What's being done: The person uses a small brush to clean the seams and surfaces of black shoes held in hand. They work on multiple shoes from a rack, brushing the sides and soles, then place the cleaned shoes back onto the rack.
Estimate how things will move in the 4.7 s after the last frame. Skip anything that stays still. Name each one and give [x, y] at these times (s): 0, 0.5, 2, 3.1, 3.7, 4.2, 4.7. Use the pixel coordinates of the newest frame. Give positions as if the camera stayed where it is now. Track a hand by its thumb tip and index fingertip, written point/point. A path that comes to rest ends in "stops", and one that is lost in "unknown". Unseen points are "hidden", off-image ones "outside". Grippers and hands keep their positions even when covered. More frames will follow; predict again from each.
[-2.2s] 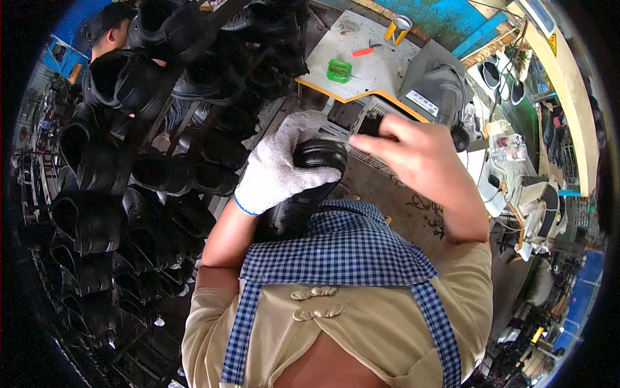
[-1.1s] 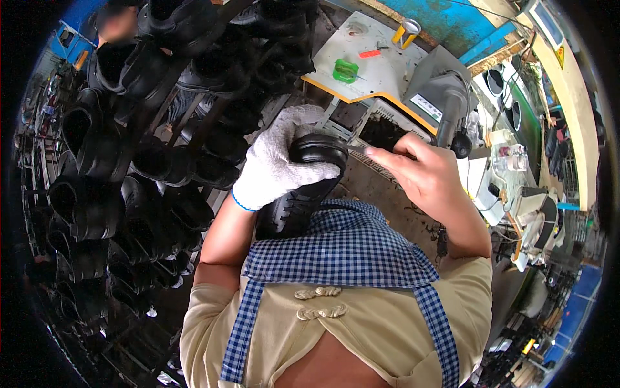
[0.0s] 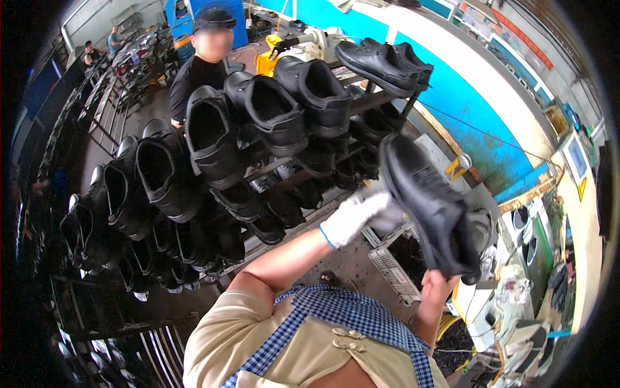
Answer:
yellow-handled trimming knife: [413, 187] [398, 103] [439, 225] [397, 224] [397, 227] [402, 233] [417, 239]
black leather shoe: [429, 206] [364, 77] [350, 83] stops
black leather shoe: [375, 67] [375, 67] [435, 206] [404, 198] [405, 200] [411, 203] [416, 205]
left hand: [387, 201]/[393, 188] [343, 255]/[351, 242] [418, 212]/[423, 209] [399, 228]/[401, 213] [400, 230]/[404, 215] [402, 237]/[407, 220] [404, 237]/[407, 220]
right hand: [429, 271]/[454, 254] [367, 108]/[380, 95] [414, 229]/[430, 204] [413, 227]/[415, 214] [410, 228]/[415, 219] [415, 236]/[421, 229] [415, 234]/[423, 225]

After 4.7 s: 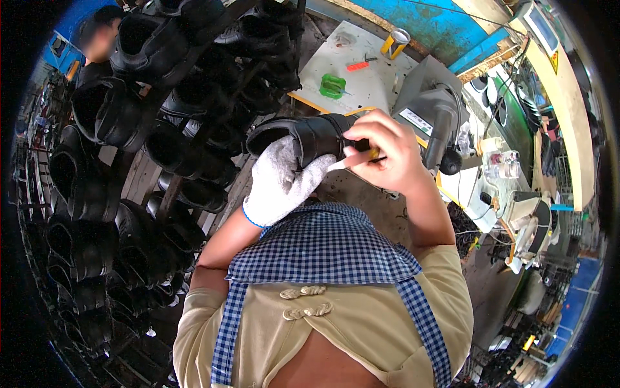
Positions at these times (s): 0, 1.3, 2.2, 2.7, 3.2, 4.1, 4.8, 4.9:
yellow-handled trimming knife: [353, 160] [352, 173] [362, 134] [367, 116] [373, 142] hidden hidden hidden
black leather shoe: [300, 137] [309, 137] [326, 118] [275, 156] [281, 137] [284, 2] outside outside
left hand: [331, 166]/[327, 140] [340, 168]/[339, 143] [318, 164]/[304, 115] [281, 137]/[268, 91] [262, 108]/[243, 69] [283, 29]/[280, 20] [292, 86]/[290, 77] [294, 89]/[295, 82]
right hand: [349, 152]/[353, 139] [350, 147]/[358, 141] [369, 156]/[332, 146] [349, 128]/[345, 122] [344, 149]/[347, 111] [309, 46]/[325, 22] outside outside

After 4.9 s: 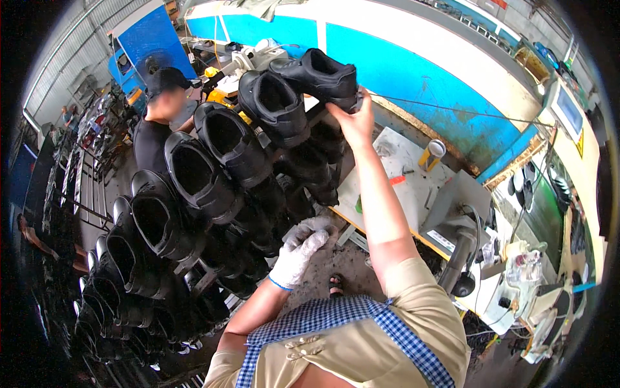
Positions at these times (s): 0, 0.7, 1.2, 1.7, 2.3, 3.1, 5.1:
yellow-handled trimming knife: hidden [370, 266] [356, 282] [345, 301] [329, 340] hidden [379, 143]
black leather shoe: [320, 78] [320, 279] [304, 287] [314, 286] [323, 279] [335, 265] [324, 90]
black leather shoe: hidden hidden hidden hidden hidden [299, 187] [330, 138]
left hand: [323, 235]/[326, 224] [323, 277]/[330, 259] [318, 296]/[319, 277] [329, 294]/[330, 279] [333, 281]/[338, 268] [296, 283]/[275, 249] [327, 167]/[316, 145]
right hand: [330, 106]/[363, 88] [340, 280]/[351, 243] [330, 273]/[337, 271] [337, 296]/[345, 296] [325, 319]/[325, 315] [386, 292]/[354, 277] [359, 138]/[371, 132]

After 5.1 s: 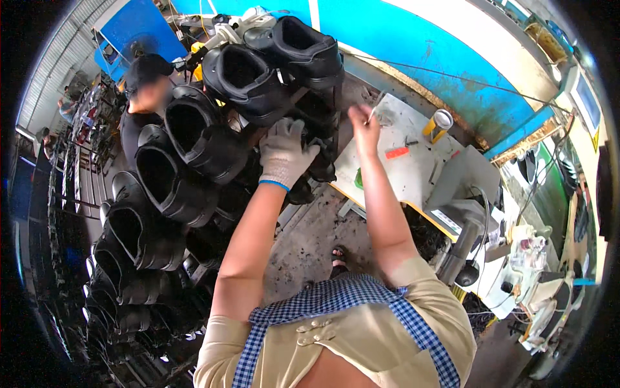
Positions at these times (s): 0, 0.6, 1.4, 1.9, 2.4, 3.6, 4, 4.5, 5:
yellow-handled trimming knife: [371, 115] [418, 155] [403, 287] hidden hidden [333, 305] [341, 313] [334, 322] [344, 321]
black leather shoe: [314, 114] [381, 149] [325, 304] [297, 291] [324, 273] [296, 331] [296, 330] [301, 337] [304, 332]
left hand: [313, 147]/[299, 124] [373, 162]/[386, 141] [329, 311]/[350, 271] [303, 290]/[311, 279] [355, 323]/[366, 309] [305, 308]/[302, 270] [309, 306]/[309, 271] [328, 315]/[337, 286] [321, 311]/[330, 280]
right hand: [348, 111]/[362, 103] [391, 169]/[398, 153] [365, 286]/[369, 284] [330, 313]/[335, 311] [381, 299]/[372, 264] [353, 311]/[335, 312] [356, 312]/[344, 307] [360, 316]/[365, 319] [352, 316]/[355, 317]

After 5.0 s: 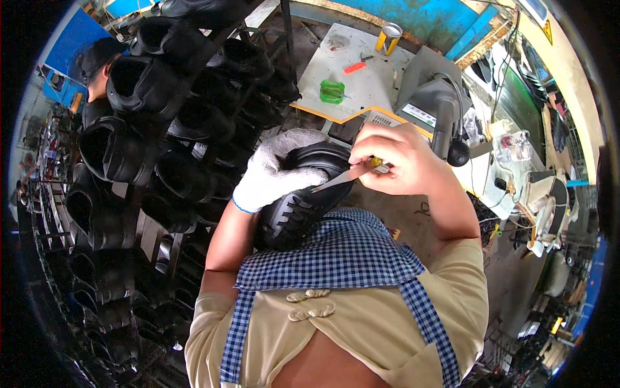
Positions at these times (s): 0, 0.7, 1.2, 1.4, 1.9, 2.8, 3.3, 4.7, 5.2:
yellow-handled trimming knife: [351, 175] [353, 168] hidden hidden hidden [377, 119] [410, 115] [381, 146] [345, 198]
black leather shoe: [306, 194] [311, 195] [297, 122] [324, 102] [272, 31] [256, 35] stops
black leather shoe: [239, 61] [239, 61] [239, 61] [239, 61] [243, 51] [303, 121] [303, 162] [294, 171] [301, 199]
left hand: [320, 179]/[321, 143] [330, 185]/[331, 148] [250, 82]/[260, 75] [277, 72]/[282, 71] [273, 67]/[252, 67] [306, 141]/[312, 122] [318, 171]/[330, 147] [312, 156]/[297, 113] [339, 189]/[341, 144]
right hand: [357, 169]/[361, 162] [364, 170]/[366, 160] [340, 200]/[353, 155] [345, 165]/[375, 126] [279, 57]/[292, 40] [339, 136]/[345, 101] [371, 133]/[366, 130] [355, 151]/[355, 135] [364, 169]/[374, 165]

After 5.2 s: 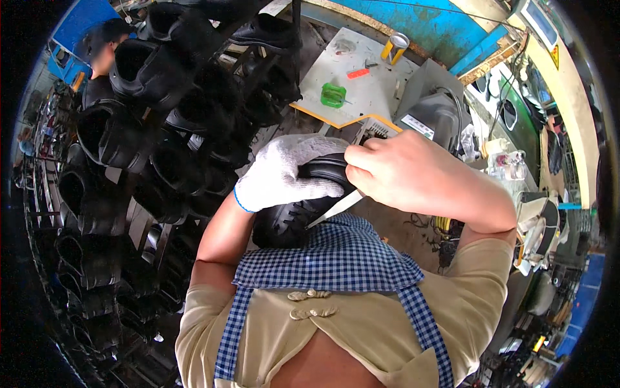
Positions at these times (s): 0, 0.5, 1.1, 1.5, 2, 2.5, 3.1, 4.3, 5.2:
yellow-handled trimming knife: [342, 205] hidden hidden hidden [342, 107] [341, 121] [342, 112] stops
black leather shoe: [298, 202] [301, 197] [289, 126] [275, 117] [290, 142] [291, 145] [289, 132] [296, 131] [304, 141]
left hand: [336, 195]/[342, 150] [328, 194]/[334, 154] [283, 110]/[270, 80] [278, 110]/[266, 82] [304, 139]/[295, 103] [304, 137]/[300, 108] [299, 130]/[295, 102] [307, 129]/[304, 102] [312, 135]/[307, 107]
right hand: [363, 178]/[373, 174] [356, 173]/[360, 163] [335, 201]/[341, 162] [353, 153]/[351, 124] [353, 121]/[326, 107] [376, 139]/[352, 122] [357, 126]/[346, 109] [367, 125]/[354, 115] [366, 128]/[348, 113]

